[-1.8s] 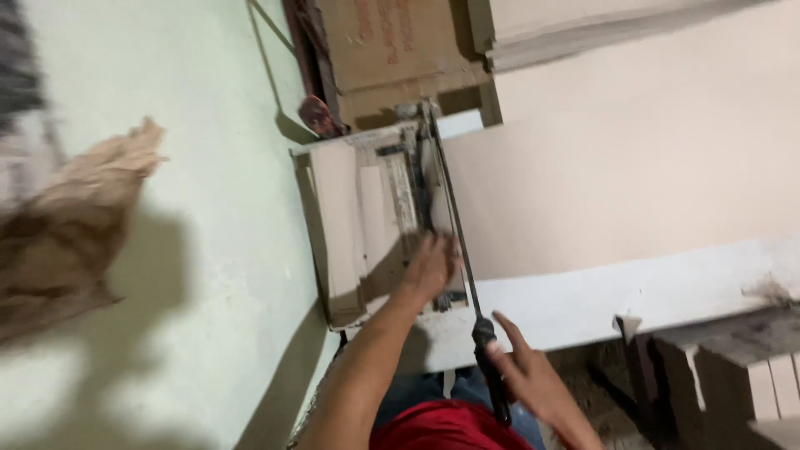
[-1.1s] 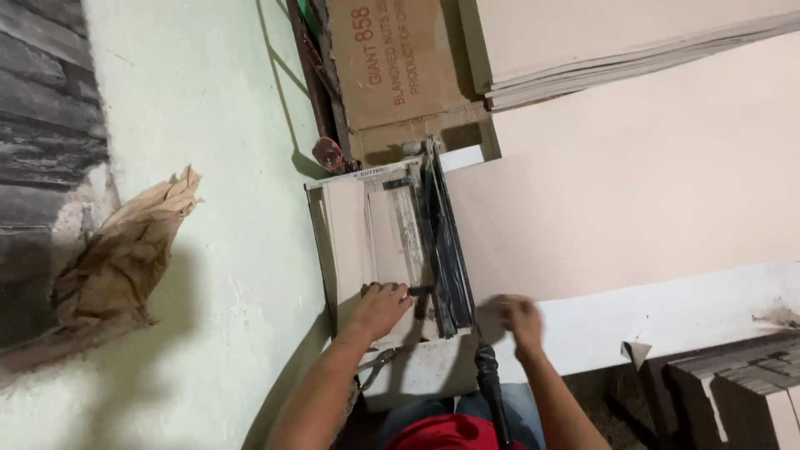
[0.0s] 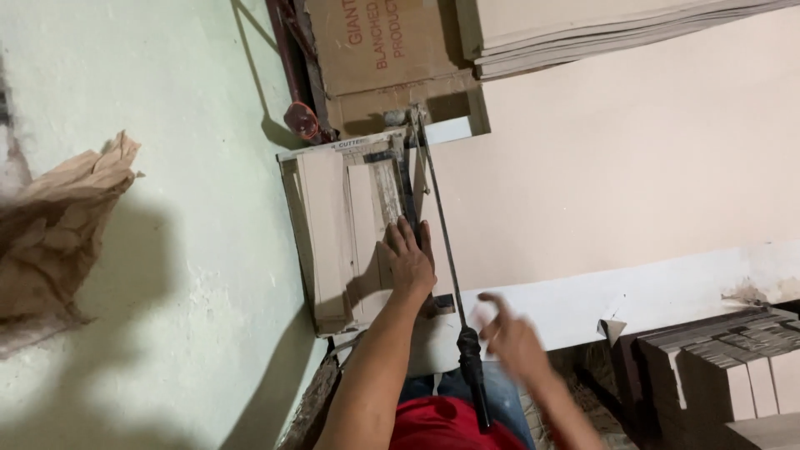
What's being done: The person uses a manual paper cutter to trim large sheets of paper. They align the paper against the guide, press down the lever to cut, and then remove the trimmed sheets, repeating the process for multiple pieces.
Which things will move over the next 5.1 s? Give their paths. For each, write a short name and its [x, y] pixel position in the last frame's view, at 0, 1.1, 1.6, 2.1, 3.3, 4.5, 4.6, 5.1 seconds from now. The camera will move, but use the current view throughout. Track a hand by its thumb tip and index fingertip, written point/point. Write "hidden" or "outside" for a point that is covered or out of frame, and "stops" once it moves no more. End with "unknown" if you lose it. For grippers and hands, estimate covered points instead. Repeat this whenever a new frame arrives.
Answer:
paper cutter lever with black handle: [456, 292] [458, 296] [457, 293] [457, 293] [457, 293] [457, 293] [457, 293] [445, 256]
large beige paper sheet: [619, 195] [644, 205] [641, 206] [629, 203] [648, 202] [623, 197] [624, 196] [638, 189]
narrow beige paper strip: hidden [431, 229] [363, 231] [366, 227] [366, 227] hidden hidden hidden
narrow beige paper strip: hidden hidden hidden hidden [422, 239] [365, 230] stops
left hand: [427, 275]/[423, 218] [433, 268]/[439, 263] [377, 305]/[377, 307] [434, 273]/[425, 226] [428, 283]/[422, 291] [435, 281]/[421, 230] [435, 280]/[421, 229] [434, 282]/[424, 222]
right hand: [470, 313]/[479, 298] [478, 343]/[479, 319] [546, 277]/[549, 291] [510, 277]/[507, 284] [506, 308]/[508, 304] [506, 280]/[502, 303] [502, 283]/[499, 304] [462, 349]/[465, 311]

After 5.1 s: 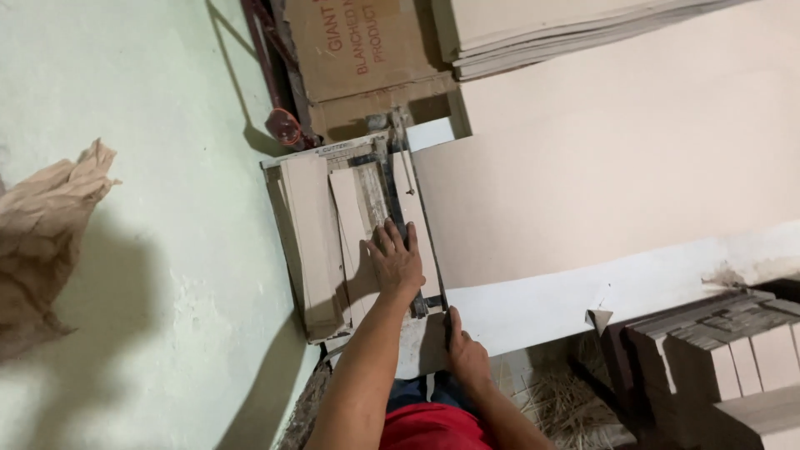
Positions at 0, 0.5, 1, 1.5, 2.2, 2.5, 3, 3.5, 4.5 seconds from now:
paper cutter lever with black handle: [434, 260] [445, 296] [445, 296] [445, 286] [437, 257] [447, 297] stops
large beige paper sheet: [612, 185] [618, 197] [602, 202] [594, 188] [607, 195] [607, 195] [613, 205] [586, 192] [592, 188]
narrow beige paper strip: [414, 220] [403, 238] [356, 235] [356, 235] [356, 235] [356, 235] hidden hidden hidden
narrow beige paper strip: hidden hidden hidden hidden [416, 215] [415, 242] [359, 230] stops
left hand: [423, 286]/[411, 227] [416, 300]/[414, 310] [413, 280]/[413, 238] [417, 280]/[407, 227] [421, 281]/[414, 225] [434, 286]/[430, 286] [386, 295]/[397, 286] [421, 285]/[408, 229] [422, 268]/[427, 269]
right hand: [455, 351]/[455, 313] [524, 280]/[538, 286] [507, 288]/[512, 298] [439, 360]/[465, 311] [447, 354]/[460, 314] [494, 333]/[486, 317] [549, 293]/[550, 301] [495, 288]/[493, 300] [499, 312]/[492, 316]

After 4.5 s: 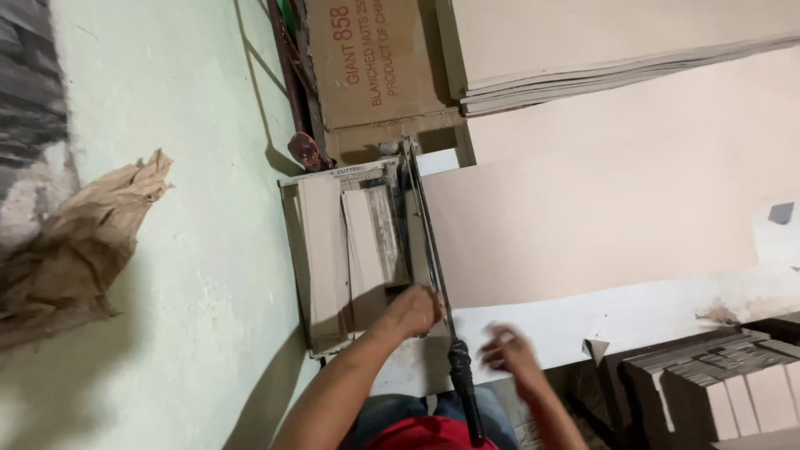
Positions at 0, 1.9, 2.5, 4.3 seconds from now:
large beige paper sheet: [590, 219] [590, 219] [585, 236] [567, 222]
narrow beige paper strip: [419, 254] [361, 251] hidden hidden
narrow beige paper strip: hidden [412, 258] [361, 253] [354, 253]
left hand: [422, 286]/[427, 287] [423, 309]/[418, 325] [376, 301]/[389, 287] [424, 317]/[416, 327]
right hand: [495, 330]/[487, 335] [497, 311]/[508, 312] [527, 307]/[530, 319] [516, 297]/[536, 306]

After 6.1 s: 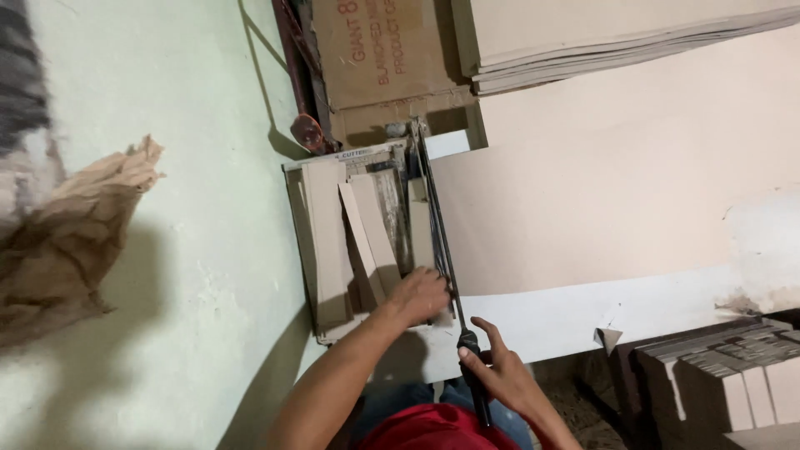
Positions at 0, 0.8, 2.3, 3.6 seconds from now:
paper cutter lever with black handle: [456, 297] [457, 297] [448, 273] [455, 298]
large beige paper sheet: [582, 207] [582, 207] [582, 207] [575, 226]
narrow beige paper strip: [421, 234] [383, 227] [371, 235] hidden
narrow beige paper strip: hidden hidden [427, 221] [382, 231]
left hand: [431, 299]/[430, 305] [400, 263]/[363, 236] [440, 281]/[423, 227] [403, 286]/[399, 274]
right hand: [461, 348]/[467, 321] [552, 278]/[562, 290] [457, 355]/[466, 319] [543, 297]/[545, 304]

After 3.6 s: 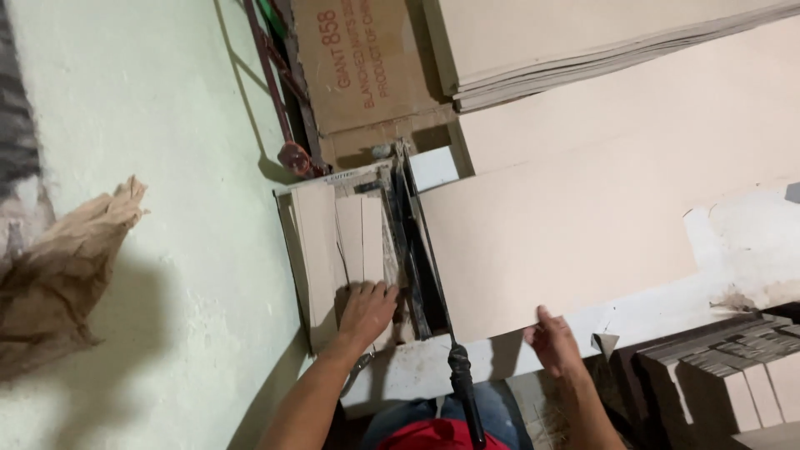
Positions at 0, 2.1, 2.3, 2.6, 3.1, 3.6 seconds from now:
large beige paper sheet: [560, 238] hidden [695, 304] [633, 235] [644, 224] [556, 245]
left hand: [395, 304]/[390, 292] [394, 288]/[363, 263] [384, 285]/[359, 258] [383, 287]/[355, 263] [389, 288]/[352, 274] [390, 300]/[366, 271]

